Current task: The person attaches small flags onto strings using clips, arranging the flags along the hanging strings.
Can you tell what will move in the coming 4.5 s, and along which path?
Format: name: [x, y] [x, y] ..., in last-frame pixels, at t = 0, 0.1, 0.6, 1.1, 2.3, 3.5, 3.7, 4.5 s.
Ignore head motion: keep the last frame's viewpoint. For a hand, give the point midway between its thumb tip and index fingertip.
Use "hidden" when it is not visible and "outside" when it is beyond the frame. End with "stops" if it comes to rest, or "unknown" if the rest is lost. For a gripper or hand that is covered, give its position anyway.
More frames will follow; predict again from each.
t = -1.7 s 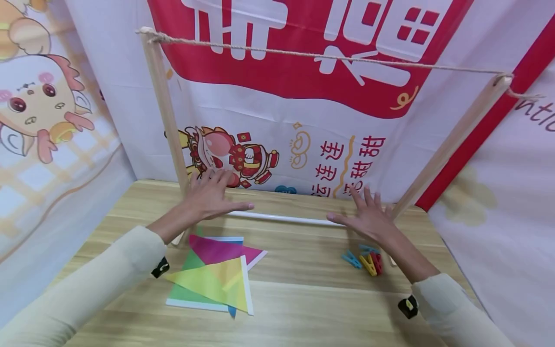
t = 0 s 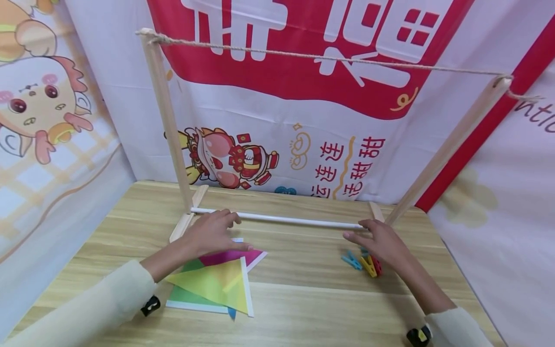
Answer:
yellow triangular flag: [220, 283] [220, 283] [220, 283] [221, 285] [228, 284] [227, 274] [227, 274] [236, 256]
green triangular flag: [191, 293] [191, 293] [191, 293] [191, 293] [202, 301] [208, 299] stops
blue triangular flag: [232, 313] [232, 313] [232, 313] [232, 313] [250, 304] [246, 295] stops
light blue clothespin: [351, 260] [351, 260] [351, 260] [353, 263] [348, 251] [344, 233] stops
left hand: [242, 235] [242, 240] [237, 264] [237, 269] [232, 260] [238, 252] [241, 253] [238, 230]
right hand: [346, 228] [348, 230] [348, 245] [341, 252] [336, 249] [336, 231] [335, 227] [334, 220]

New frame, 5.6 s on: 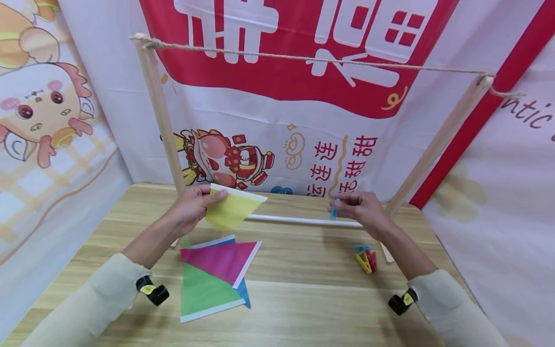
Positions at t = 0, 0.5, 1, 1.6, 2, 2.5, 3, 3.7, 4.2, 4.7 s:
yellow triangular flag: [231, 208] [222, 188] [221, 172] [223, 153] [220, 142] [219, 136] [213, 123] [220, 106] [219, 97] [217, 89]
light blue clothespin: [334, 209] [330, 199] [330, 191] [325, 178] [324, 173] [323, 165] [319, 150] [309, 134] [304, 120] [291, 101]
left hand: [223, 195] [215, 174] [213, 156] [215, 134] [213, 124] [211, 119] [204, 104] [209, 82] [206, 72] [203, 63]
right hand: [328, 200] [325, 189] [325, 182] [323, 167] [322, 162] [321, 152] [315, 137] [305, 117] [297, 103] [283, 85]

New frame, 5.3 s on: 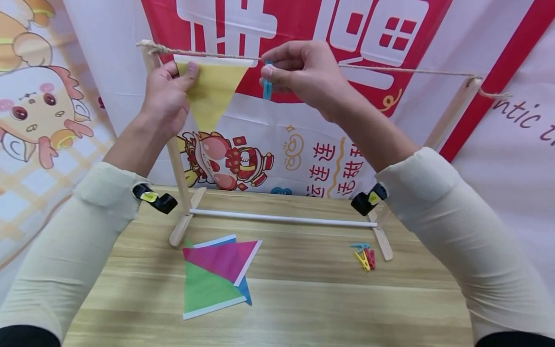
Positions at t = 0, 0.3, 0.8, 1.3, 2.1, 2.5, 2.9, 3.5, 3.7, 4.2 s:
light blue clothespin: [268, 84] [259, 69] [250, 41] [236, 35] [209, 44] [210, 47] stops
right hand: [257, 66] [250, 52] [241, 24] [228, 13] [197, 22] [196, 25] [197, 26] stops

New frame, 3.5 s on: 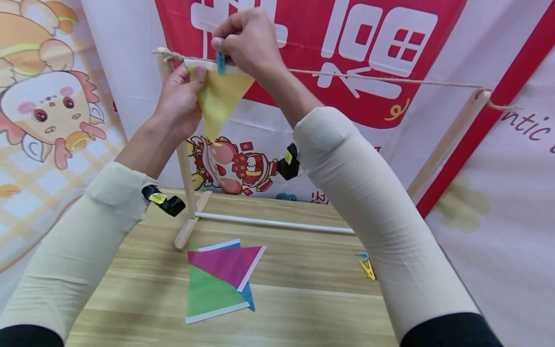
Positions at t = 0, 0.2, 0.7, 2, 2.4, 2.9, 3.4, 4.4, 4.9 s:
left hand: [205, 61] [206, 61] [207, 61] [203, 64] [205, 76] [206, 85] [209, 93] [211, 118] [213, 126]
right hand: [208, 41] [209, 40] [210, 40] [221, 39] [247, 31] [278, 37] [282, 60] [302, 110] [318, 130]

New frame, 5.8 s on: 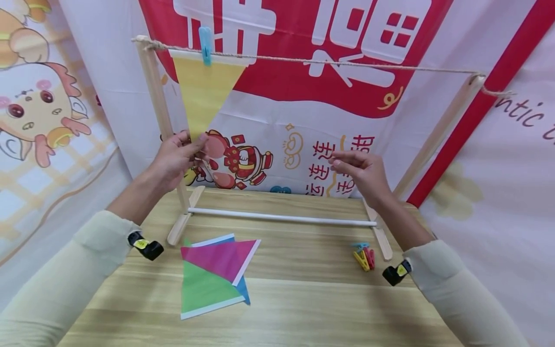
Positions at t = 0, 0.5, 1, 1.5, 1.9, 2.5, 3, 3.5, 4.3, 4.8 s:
magenta triangular flag: [226, 258] [226, 258] [226, 258] [226, 258] [226, 258] [226, 258] [226, 258] [228, 262] [232, 248] [240, 246]
light blue clothespin: [361, 246] [361, 246] [361, 246] [361, 246] [361, 246] [361, 246] [361, 246] [361, 246] [357, 242] [354, 236]
left hand: [203, 137] [209, 150] [214, 166] [228, 188] [237, 209] [241, 243] [241, 261] [242, 267] [239, 257] [240, 243]
right hand: [328, 157] [336, 175] [338, 191] [338, 204] [337, 221] [344, 236] [349, 242] [349, 247] [343, 243] [346, 235]

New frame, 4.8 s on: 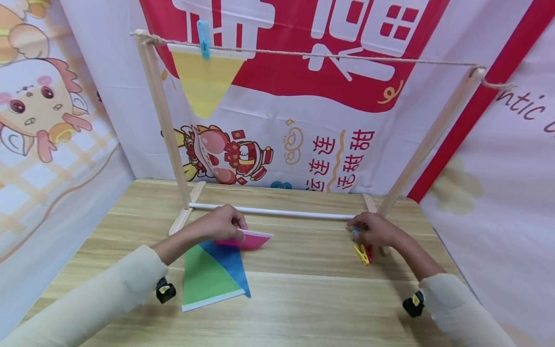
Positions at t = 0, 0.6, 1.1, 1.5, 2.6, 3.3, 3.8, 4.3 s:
magenta triangular flag: [240, 240] [235, 227] [236, 220] [238, 211] [242, 198] [241, 189] [244, 179] [244, 169]
light blue clothespin: [354, 229] [357, 225] [355, 215] [352, 212] [347, 207] [346, 200] [343, 187] [342, 177]
left hand: [241, 237] [237, 221] [240, 207] [242, 196] [238, 183] [238, 172] [238, 161] [235, 152]
right hand: [346, 230] [346, 220] [346, 207] [343, 204] [338, 199] [339, 193] [335, 180] [333, 167]

